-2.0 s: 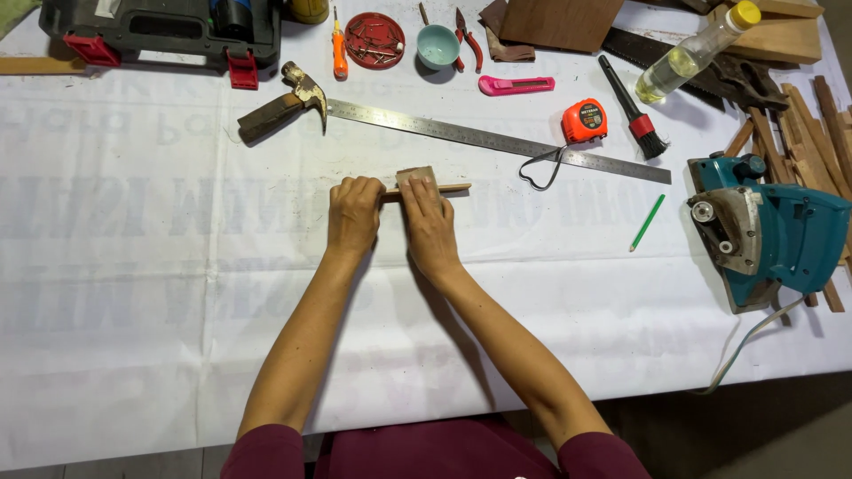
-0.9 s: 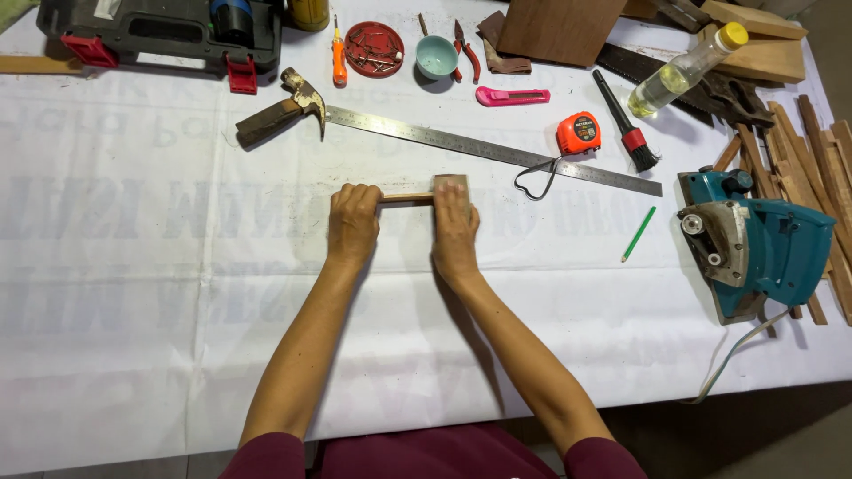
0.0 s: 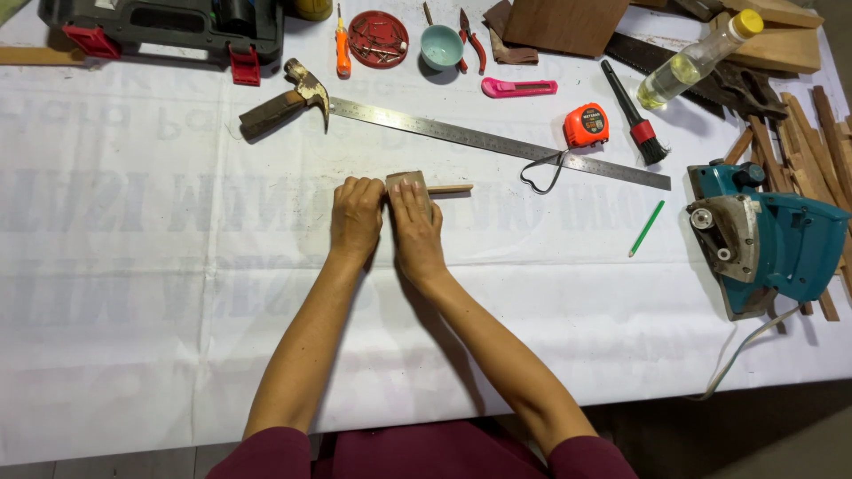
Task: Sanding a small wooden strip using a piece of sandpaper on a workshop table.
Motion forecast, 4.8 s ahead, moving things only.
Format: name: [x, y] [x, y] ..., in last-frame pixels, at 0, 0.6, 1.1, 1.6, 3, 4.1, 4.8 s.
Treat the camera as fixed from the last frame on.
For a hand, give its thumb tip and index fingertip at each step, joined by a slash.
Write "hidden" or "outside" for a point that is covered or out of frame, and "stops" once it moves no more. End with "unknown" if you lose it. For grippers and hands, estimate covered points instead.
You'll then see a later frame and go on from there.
small wooden strip: [437, 189] [405, 191] [402, 190] hidden [418, 187] [378, 187] [409, 189]
folded brown sandpaper: [406, 185] [456, 179] [442, 177] [407, 199] [398, 181] [407, 183] [377, 181]
left hand: [376, 193]/[379, 196] [375, 192]/[377, 196] [375, 192]/[377, 195] [371, 190]/[374, 193] [412, 200]/[403, 189] [413, 199]/[411, 192] [383, 197]/[379, 179]
right hand: [422, 223]/[403, 184] [454, 218]/[441, 179] [433, 211]/[429, 177] [432, 238]/[431, 172] [430, 195]/[426, 185] [429, 202]/[423, 194] [434, 198]/[425, 192]

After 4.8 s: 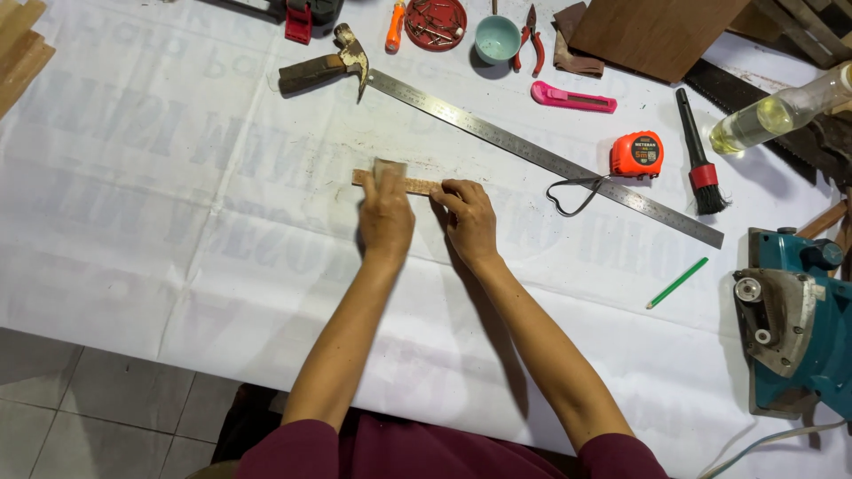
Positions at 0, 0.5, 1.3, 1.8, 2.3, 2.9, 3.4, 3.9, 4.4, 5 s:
small wooden strip: [418, 186] [392, 180] [391, 175] [415, 180] [437, 185] [416, 183] [418, 188] [412, 185] [420, 187] [458, 188]
folded brown sandpaper: [389, 173] [425, 174] [421, 175] [378, 165] [386, 191] [462, 184] [461, 191] [436, 189] [477, 195] [432, 183]
left hand: [393, 190]/[392, 171] [429, 193]/[427, 183] [418, 193]/[419, 182] [388, 179]/[382, 166] [375, 182]/[383, 163] [386, 180]/[382, 181] [380, 183]/[390, 171] [386, 183]/[392, 173] [386, 181]/[390, 176] [402, 188]/[401, 191]
right hand: [442, 201]/[434, 193] [441, 200]/[438, 190] [439, 197]/[436, 189] [408, 226]/[423, 175] [367, 228]/[395, 174] [444, 213]/[451, 174] [436, 221]/[440, 180] [429, 221]/[432, 186] [471, 222]/[468, 190] [424, 213]/[426, 184]

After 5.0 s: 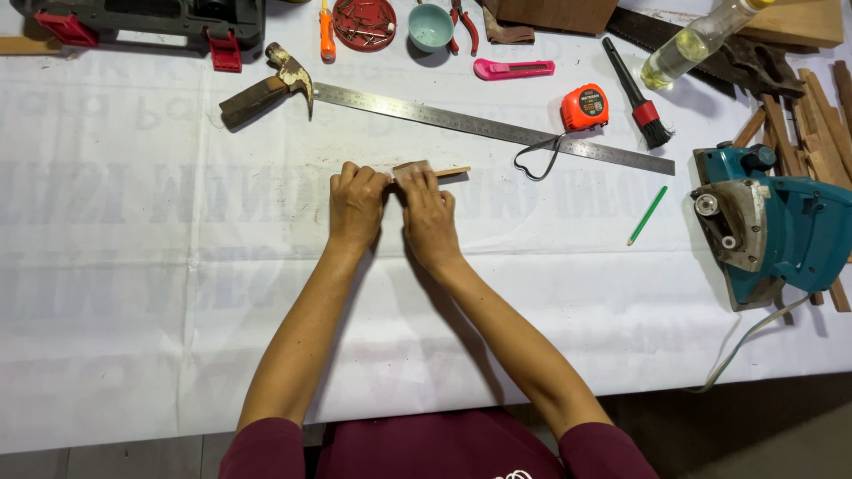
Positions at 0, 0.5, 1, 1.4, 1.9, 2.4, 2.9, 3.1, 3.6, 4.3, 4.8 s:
small wooden strip: [439, 173] [416, 179] [414, 177] [431, 176] [373, 180] [409, 171] [397, 176] [394, 181] [403, 181] [401, 183] [391, 181]
folded brown sandpaper: [413, 173] [469, 170] [466, 170] [404, 172] [413, 174] [388, 168] [363, 174] [353, 169] [384, 174] [384, 182] [353, 178]
left hand: [384, 183]/[383, 187] [375, 184]/[382, 188] [383, 186]/[387, 186] [385, 187]/[387, 184] [424, 198]/[416, 170] [411, 197]/[379, 174] [371, 187]/[359, 166] [362, 185]/[354, 172] [390, 191]/[383, 185] [389, 197]/[377, 187] [369, 193]/[362, 183]
right hand: [410, 204]/[406, 175] [467, 194]/[465, 171] [461, 198]/[462, 171] [407, 193]/[400, 176] [427, 181]/[428, 162] [423, 189]/[407, 166] [427, 181]/[418, 169] [418, 185]/[412, 176] [413, 197]/[404, 181] [410, 200]/[400, 190] [414, 195]/[408, 187]

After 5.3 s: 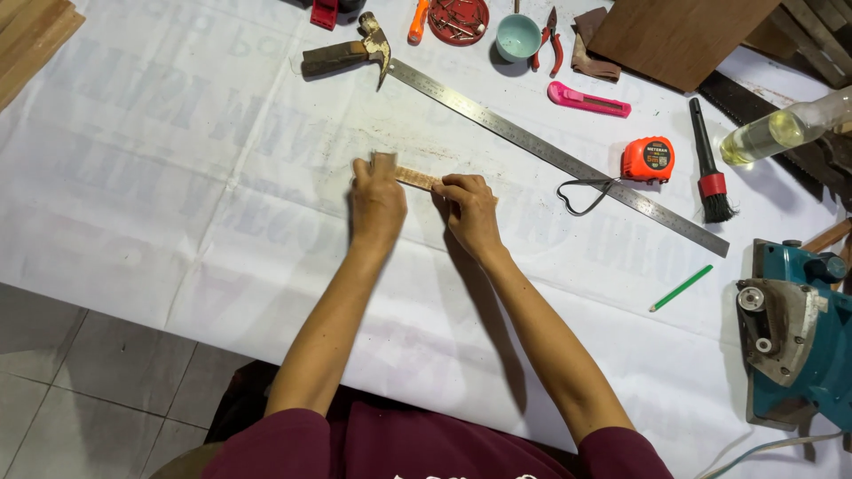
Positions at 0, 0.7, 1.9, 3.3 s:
small wooden strip: [423, 181] [423, 180] [445, 195] [447, 203]
folded brown sandpaper: [383, 165] [383, 165] [543, 200] [609, 260]
left hand: [390, 180]/[387, 176] [394, 181]/[392, 164] [515, 212]/[528, 201] [443, 213]/[449, 193]
right hand: [438, 198]/[435, 188] [442, 200]/[438, 190] [534, 224]/[537, 202] [464, 226]/[461, 202]

